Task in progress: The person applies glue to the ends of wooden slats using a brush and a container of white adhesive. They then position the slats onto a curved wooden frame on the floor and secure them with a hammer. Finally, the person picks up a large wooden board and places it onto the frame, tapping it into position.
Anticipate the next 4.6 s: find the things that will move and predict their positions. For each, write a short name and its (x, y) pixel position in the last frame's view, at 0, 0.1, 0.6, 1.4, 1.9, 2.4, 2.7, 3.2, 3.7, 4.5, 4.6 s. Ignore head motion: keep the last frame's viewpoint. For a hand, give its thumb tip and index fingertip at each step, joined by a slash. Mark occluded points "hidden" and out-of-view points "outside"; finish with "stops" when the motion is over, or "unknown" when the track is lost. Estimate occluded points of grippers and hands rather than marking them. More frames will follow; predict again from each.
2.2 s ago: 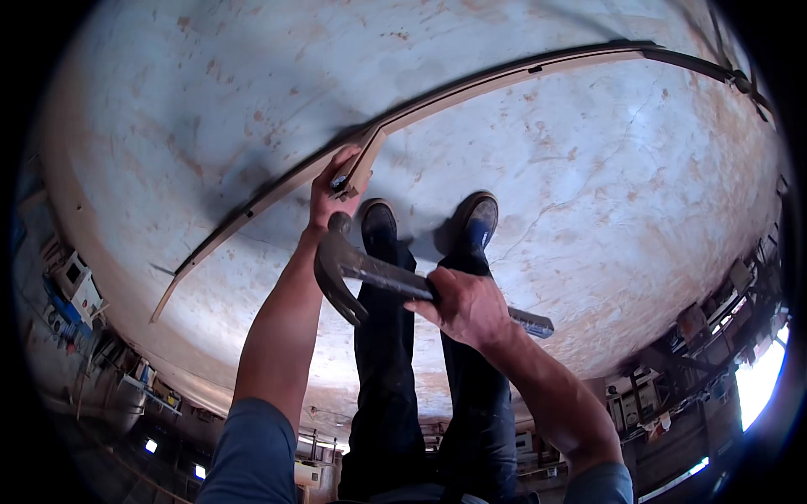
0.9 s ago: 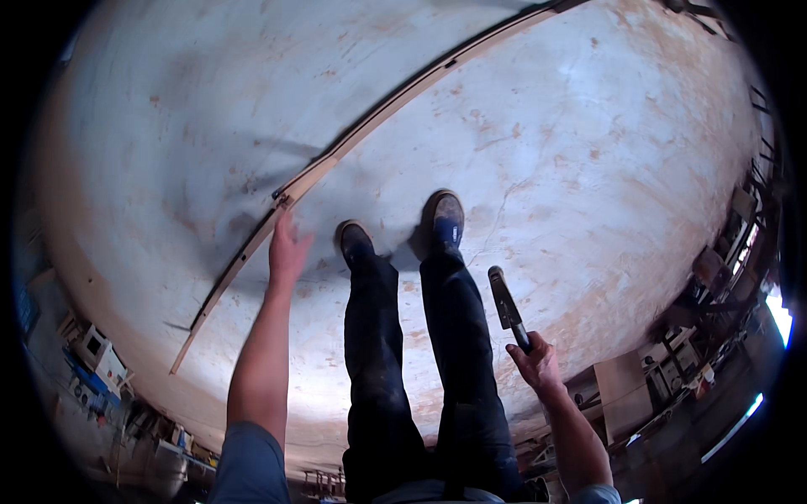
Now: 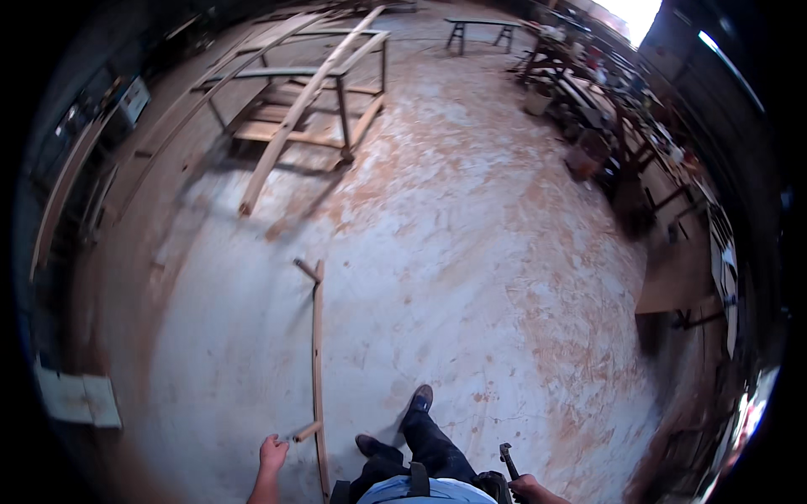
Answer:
claw hammer with black handle: (511, 466) (508, 463) (541, 359) (576, 353) (620, 325) (612, 378) (639, 397) hidden hidden (672, 444) (664, 445)
large wooden board: hidden hidden hidden (733, 313) (733, 313) (733, 313) (733, 313) (733, 313) (734, 316) (749, 318) (750, 319)
left hand: (286, 444)/(276, 437) (292, 426)/(283, 417) (328, 335)/(324, 329) (446, 225)/(441, 222) (540, 200)/(534, 198) (642, 252)/(635, 252) (703, 305)/(697, 305) (720, 326)/(717, 329) (720, 330)/(717, 330) (742, 315)/(741, 314) (743, 316)/(742, 315)
right hand: (504, 484)/(511, 490) (500, 480)/(504, 486) (541, 364)/(527, 386) (573, 350)/(564, 365) (615, 320)/(612, 329) (610, 370)/(606, 373) (639, 389)/(633, 390) (671, 402)/(666, 403) (684, 422)/(680, 425) (672, 444)/(669, 446) (663, 448)/(661, 448)

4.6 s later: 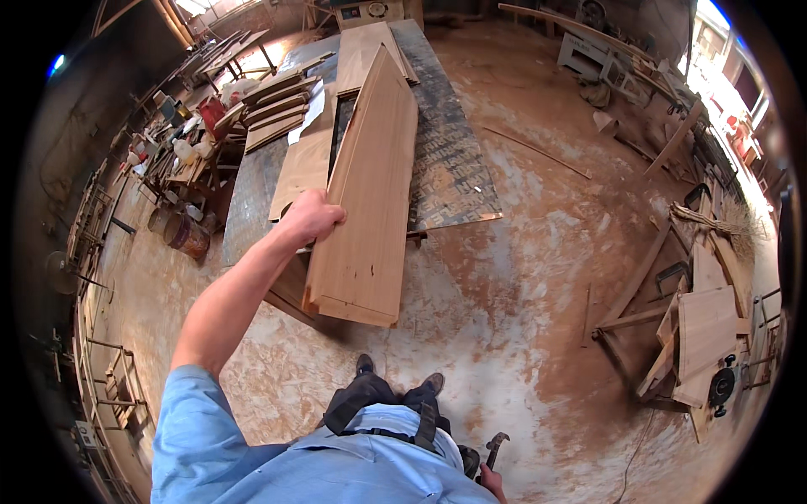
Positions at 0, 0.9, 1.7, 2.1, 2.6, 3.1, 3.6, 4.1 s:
claw hammer with black handle: (490, 460) (512, 374) (198, 425) (163, 417) (142, 451) (131, 472) (134, 489) (153, 499)
large wooden board: (369, 189) (298, 269) (154, 463) (153, 461) (162, 486) (153, 497) outside outside
left hand: (339, 218)/(334, 222) (232, 301)/(238, 287) (174, 491)/(177, 486) (190, 499)/(197, 503) outside outside outside outside
right hand: (477, 473)/(479, 470) (493, 373)/(491, 383) (191, 421)/(192, 419) (163, 425)/(168, 425) (147, 459)/(151, 457) (135, 478)/(138, 476) (138, 494)/(139, 490) (155, 503)/(156, 501)

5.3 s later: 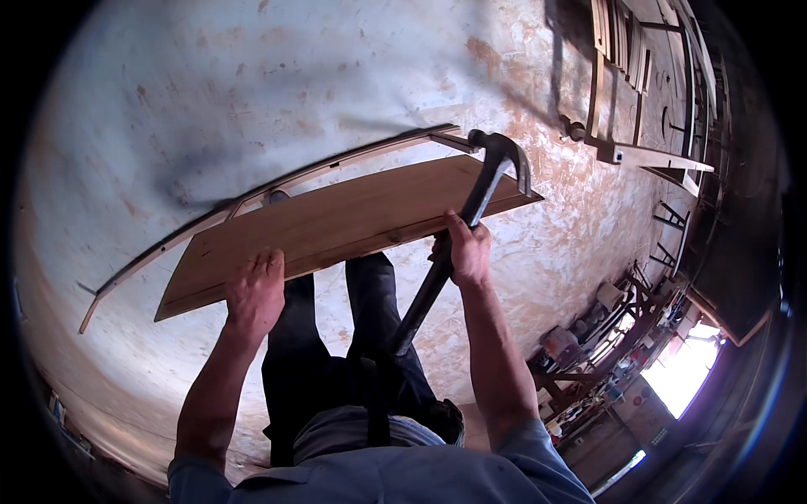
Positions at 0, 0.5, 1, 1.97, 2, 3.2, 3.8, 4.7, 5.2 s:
claw hammer with black handle: (464, 224) (475, 214) (479, 216) (481, 228) (482, 228) (439, 211) (423, 199) (429, 201) (451, 194)
large wooden board: (347, 224) (352, 226) (353, 228) (315, 242) (314, 242) (318, 211) (330, 193) (326, 194) (340, 201)
left hand: (271, 269)/(274, 255) (288, 280)/(290, 262) (290, 278)/(293, 261) (310, 272)/(304, 261) (309, 271)/(304, 260) (292, 242)/(293, 234) (300, 219)/(303, 209) (296, 226)/(299, 213) (296, 241)/(301, 223)
right hand: (449, 210)/(445, 228) (461, 206)/(457, 223) (463, 208)/(460, 223) (477, 198)/(474, 212) (478, 198)/(474, 212) (430, 189)/(429, 202) (416, 176)/(416, 187) (422, 175)/(420, 190) (443, 179)/(441, 195)

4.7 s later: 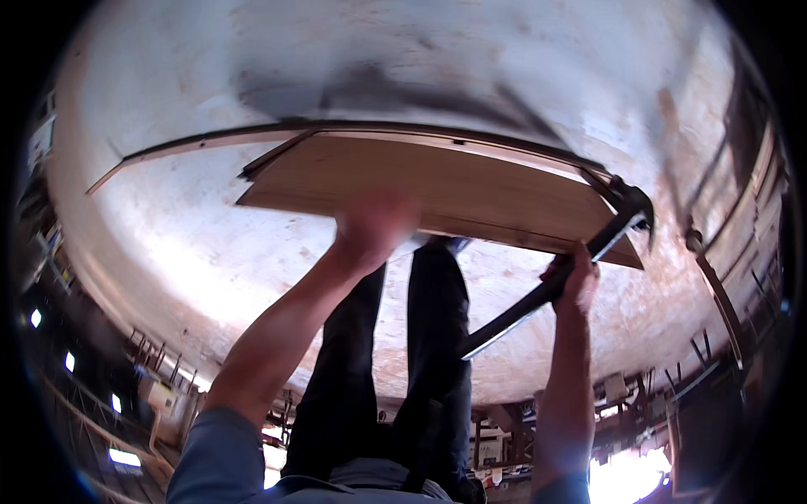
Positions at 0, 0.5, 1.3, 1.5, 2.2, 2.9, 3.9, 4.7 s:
claw hammer with black handle: (567, 272) (605, 295) (641, 319) (643, 318) (644, 315) (645, 317) (648, 310) (629, 298)
large wooden board: (448, 192) (479, 235) (503, 260) (505, 253) (502, 253) (500, 253) (500, 245) (481, 224)
left hand: (385, 214)/(397, 198) (385, 265)/(407, 244) (368, 319)/(395, 291) (378, 313)/(398, 287) (379, 312)/(400, 282) (367, 306)/(393, 275) (362, 282)/(381, 260) (376, 257)/(398, 238)
right hand: (577, 235)/(563, 251) (609, 272)/(593, 285) (638, 302)/(622, 312) (643, 301)/(625, 313) (642, 295)/(625, 307) (646, 296)/(626, 310) (649, 289)/(630, 302) (638, 276)/(619, 288)

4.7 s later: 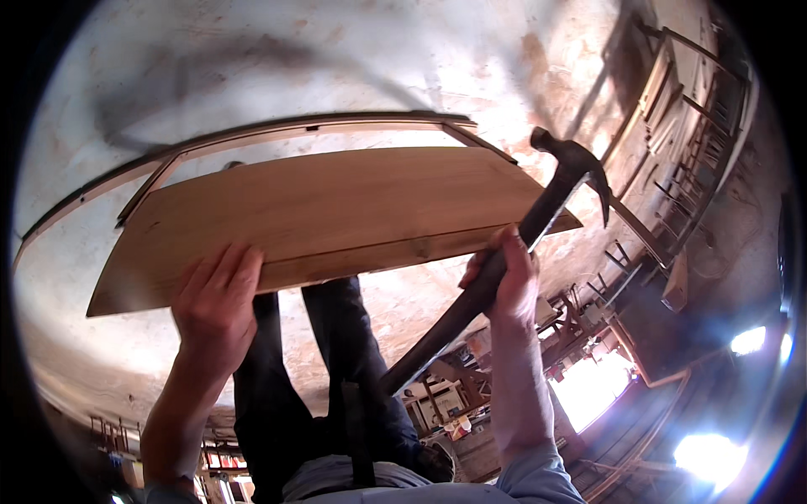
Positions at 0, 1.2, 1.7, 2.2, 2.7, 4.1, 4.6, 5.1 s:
claw hammer with black handle: (511, 252) (464, 231) (448, 217) (442, 201) (438, 196) (456, 248) (449, 240) (460, 250)
large wooden board: (334, 218) (277, 186) (284, 168) (318, 169) (327, 164) (339, 163) (346, 162) (346, 163)
left hand: (245, 275)/(259, 253) (258, 223)/(262, 203) (254, 201)/(265, 185) (241, 210)/(256, 191) (245, 209)/(260, 187) (247, 195)/(261, 176) (242, 196)/(259, 172) (239, 197)/(256, 171)
right hand: (516, 230)/(499, 243) (479, 189)/(467, 207) (456, 174)/(444, 191) (437, 181)/(429, 198) (435, 173)/(425, 195) (433, 246)/(434, 256) (430, 240)/(431, 252) (434, 237)/(433, 250)

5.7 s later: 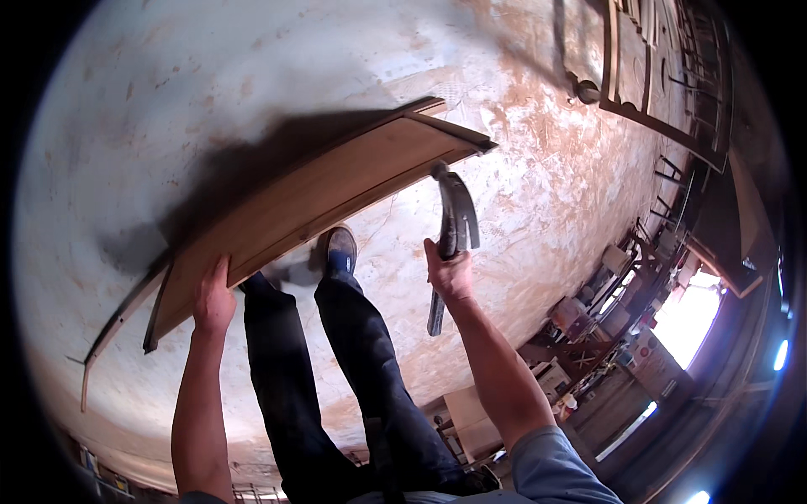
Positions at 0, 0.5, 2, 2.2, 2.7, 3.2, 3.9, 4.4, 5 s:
claw hammer with black handle: (449, 239) (428, 233) (496, 162) (502, 152) (489, 167) (487, 165) (483, 184) (489, 174) (474, 182)
large wooden board: (309, 204) (349, 168) (349, 166) (363, 167) (414, 145) (434, 145) (430, 154) (428, 154) (430, 161)
left hand: (223, 281)/(223, 251) (338, 198)/(333, 171) (335, 188)/(323, 173) (359, 185)/(347, 165) (410, 167)/(404, 143) (419, 158)/(441, 127) (416, 162)/(434, 135) (415, 162)/(430, 137) (416, 167)/(434, 144)
right hand: (426, 242)/(432, 259) (417, 234)/(422, 243) (494, 181)/(500, 174) (498, 178)/(502, 178) (493, 192)/(497, 187) (487, 190)/(494, 189) (483, 205)/(490, 203) (485, 199)/(490, 197) (477, 210)/(483, 205)

